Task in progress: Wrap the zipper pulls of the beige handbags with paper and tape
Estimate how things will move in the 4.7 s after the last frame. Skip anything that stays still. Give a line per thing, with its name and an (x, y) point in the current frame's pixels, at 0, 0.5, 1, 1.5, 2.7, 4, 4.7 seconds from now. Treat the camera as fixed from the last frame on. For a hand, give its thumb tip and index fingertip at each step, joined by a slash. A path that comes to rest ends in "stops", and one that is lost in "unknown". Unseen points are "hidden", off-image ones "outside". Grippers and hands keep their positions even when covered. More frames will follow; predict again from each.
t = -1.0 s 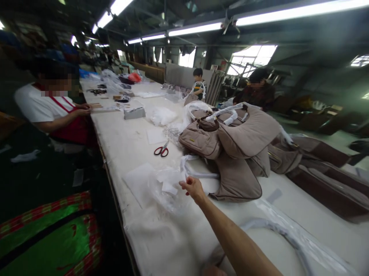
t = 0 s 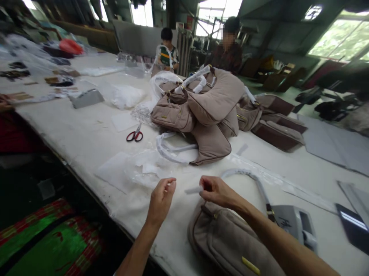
beige handbag with wrapped handle: (239, 245) (262, 256) (261, 257) (261, 254) (268, 254) (262, 250) (263, 245)
small white wrapping paper: (194, 190) (201, 230) (200, 226) (201, 225) (213, 214) (210, 212) (211, 216)
left hand: (175, 185)/(177, 179) (206, 225)/(203, 233) (204, 226)/(199, 229) (206, 225)/(201, 228) (214, 214)/(210, 217) (213, 213)/(209, 214) (211, 216)/(209, 218)
right hand: (202, 195)/(202, 192) (220, 220)/(216, 215) (215, 222)/(210, 219) (217, 222)/(211, 221) (220, 216)/(217, 211) (215, 216)/(211, 216) (216, 220)/(214, 220)

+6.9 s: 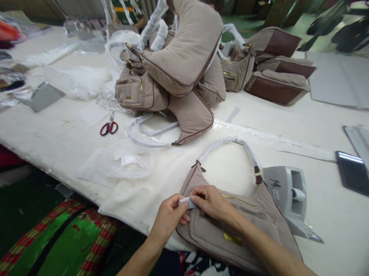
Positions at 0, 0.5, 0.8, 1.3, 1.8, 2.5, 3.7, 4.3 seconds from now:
small white wrapping paper: (186, 202) (185, 198) (186, 200) (184, 197) (181, 199) (182, 198) (182, 212) (185, 216)
left hand: (189, 202)/(189, 205) (188, 200)/(186, 198) (186, 198)/(185, 200) (187, 198)/(186, 198) (184, 197)/(185, 199) (185, 197)/(184, 196) (187, 203)/(186, 209) (190, 206)/(189, 217)
right hand: (194, 199)/(191, 203) (192, 197)/(193, 203) (191, 194)/(187, 197) (192, 195)/(192, 199) (190, 200)/(188, 201) (189, 200)/(188, 201) (195, 214)/(188, 210) (196, 215)/(190, 213)

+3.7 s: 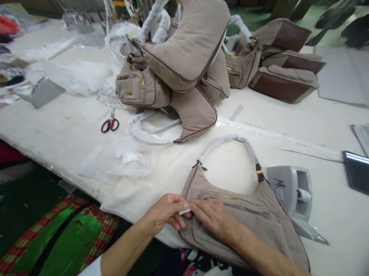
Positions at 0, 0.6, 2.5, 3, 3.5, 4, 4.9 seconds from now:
beige handbag with wrapped handle: (241, 225) (241, 226) (228, 221) stops
piece of clear tape: hidden hidden (327, 232) (327, 247) (333, 260) (198, 215) (190, 208)
left hand: (190, 202)/(189, 208) (193, 205)/(191, 216) unknown
right hand: (198, 213)/(191, 209) (199, 214)/(192, 212) (330, 232)/(330, 237) (330, 251)/(335, 258) (337, 263)/(345, 275) (198, 216)/(201, 219) (193, 211)/(199, 219)

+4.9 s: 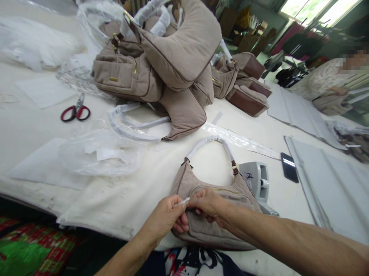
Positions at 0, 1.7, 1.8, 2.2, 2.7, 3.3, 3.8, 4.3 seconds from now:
small white wrapping paper: (182, 202) (178, 205) (179, 207) (177, 204) (170, 205) stops
piece of clear tape: (186, 202) (179, 205) (179, 206) hidden hidden hidden hidden hidden
left hand: (189, 202)/(186, 211) (184, 202)/(179, 193) (185, 204)/(179, 194) (180, 204)/(173, 204) (177, 203)/(173, 206) (174, 206)/(174, 203) (178, 199)/(173, 203) (178, 199)/(173, 202)
right hand: (188, 204)/(196, 210) (177, 204)/(177, 214) (176, 204)/(177, 214) (195, 202)/(192, 203) (178, 201)/(174, 206) (178, 206)/(176, 203) (179, 205)/(178, 203) (185, 167)/(184, 168)

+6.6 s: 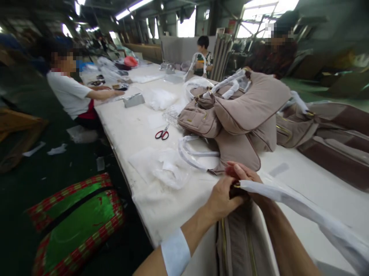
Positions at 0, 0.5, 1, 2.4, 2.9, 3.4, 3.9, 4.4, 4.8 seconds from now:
beige handbag with wrapped handle: (239, 242) (237, 230) (247, 235) (251, 260) (248, 255) (251, 253) (250, 248) (251, 248) (253, 248)
small white wrapping paper: hidden hidden (244, 240) (241, 216) (230, 198) (227, 194) stops
left hand: (246, 201)/(241, 184) (177, 170)/(179, 173) (248, 235)/(249, 239) (241, 195)/(240, 200) (231, 194)/(228, 194) (234, 193)/(232, 191) (234, 191)/(235, 192) (233, 193)/(231, 191) (233, 192)/(232, 196)
right hand: (235, 168)/(228, 167) (246, 177)/(242, 176) (248, 234)/(240, 231) (242, 210)/(246, 206) (241, 197)/(240, 199) (240, 194)/(235, 194) stops

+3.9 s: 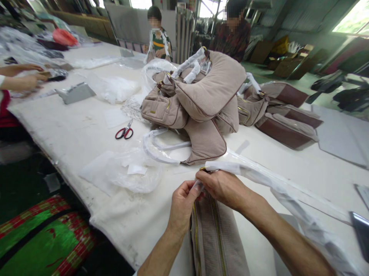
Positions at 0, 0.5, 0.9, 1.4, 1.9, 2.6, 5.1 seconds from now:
left hand: (199, 184)/(201, 183) (199, 186)/(198, 183) (199, 184)/(199, 188) (197, 183)/(194, 181) (196, 182)/(192, 183) (199, 188)/(194, 186) unknown
right hand: (205, 184)/(203, 184) (202, 183)/(203, 185) (204, 184)/(204, 186) (203, 182)/(202, 185) (202, 185)/(198, 184) (211, 190)/(204, 192) outside

